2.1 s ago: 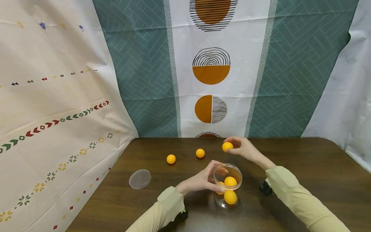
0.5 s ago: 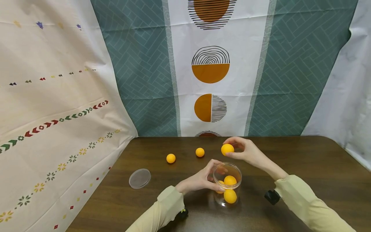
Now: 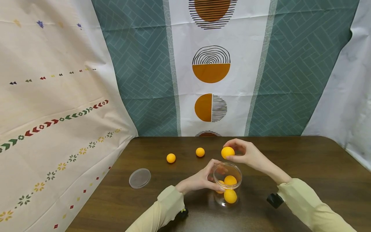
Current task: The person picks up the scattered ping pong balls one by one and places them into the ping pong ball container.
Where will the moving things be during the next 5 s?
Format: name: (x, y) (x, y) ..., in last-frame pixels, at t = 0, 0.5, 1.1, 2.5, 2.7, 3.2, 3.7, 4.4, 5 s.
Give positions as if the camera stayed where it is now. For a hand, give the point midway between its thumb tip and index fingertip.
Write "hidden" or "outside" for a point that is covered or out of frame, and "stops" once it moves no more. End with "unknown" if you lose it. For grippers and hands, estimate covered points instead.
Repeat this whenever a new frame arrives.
orange ping pong ball: (228, 153) (228, 156) (228, 160) (227, 165) (227, 165) (225, 175) (222, 190) stops
right hand: (225, 153) (225, 156) (225, 160) (224, 165) (224, 166) (223, 166) (224, 166) (228, 160) (233, 170)

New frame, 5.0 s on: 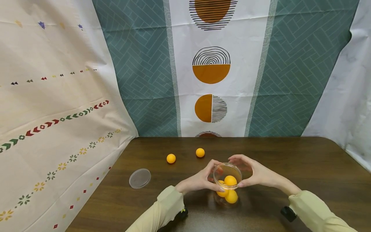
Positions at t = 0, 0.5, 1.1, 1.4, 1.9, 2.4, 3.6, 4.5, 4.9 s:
left hand: (221, 176) (221, 176) (221, 177) (221, 177) (221, 176) (215, 169) (194, 152) (180, 147) (175, 147)
right hand: (233, 171) (232, 175) (229, 176) stops

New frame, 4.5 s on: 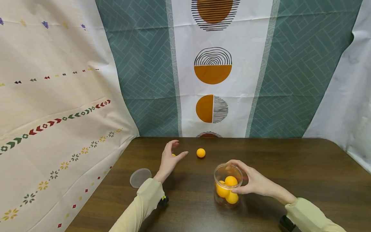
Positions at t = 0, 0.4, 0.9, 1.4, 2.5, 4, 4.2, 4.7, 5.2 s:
orange ping pong ball: (173, 155) (173, 155) (173, 155) (173, 155) (172, 158) (175, 156) (176, 155) (178, 154) (181, 153)
left hand: (181, 147) (176, 147) (173, 148) (172, 151) (171, 156) (174, 156) (175, 156) (178, 155) (181, 154)

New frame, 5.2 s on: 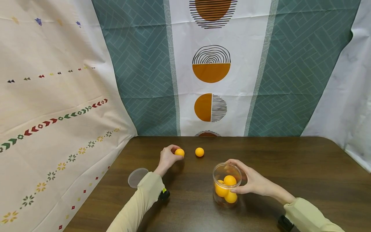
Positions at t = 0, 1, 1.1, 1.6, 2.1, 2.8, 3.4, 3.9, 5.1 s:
orange ping pong ball: (180, 153) (187, 150) (188, 150) (191, 149) (195, 148) (201, 148) (206, 149) (209, 150) (215, 152)
left hand: (179, 153) (187, 150) (188, 149) (191, 149) (195, 147) (202, 147) (207, 149) (210, 149) (217, 151)

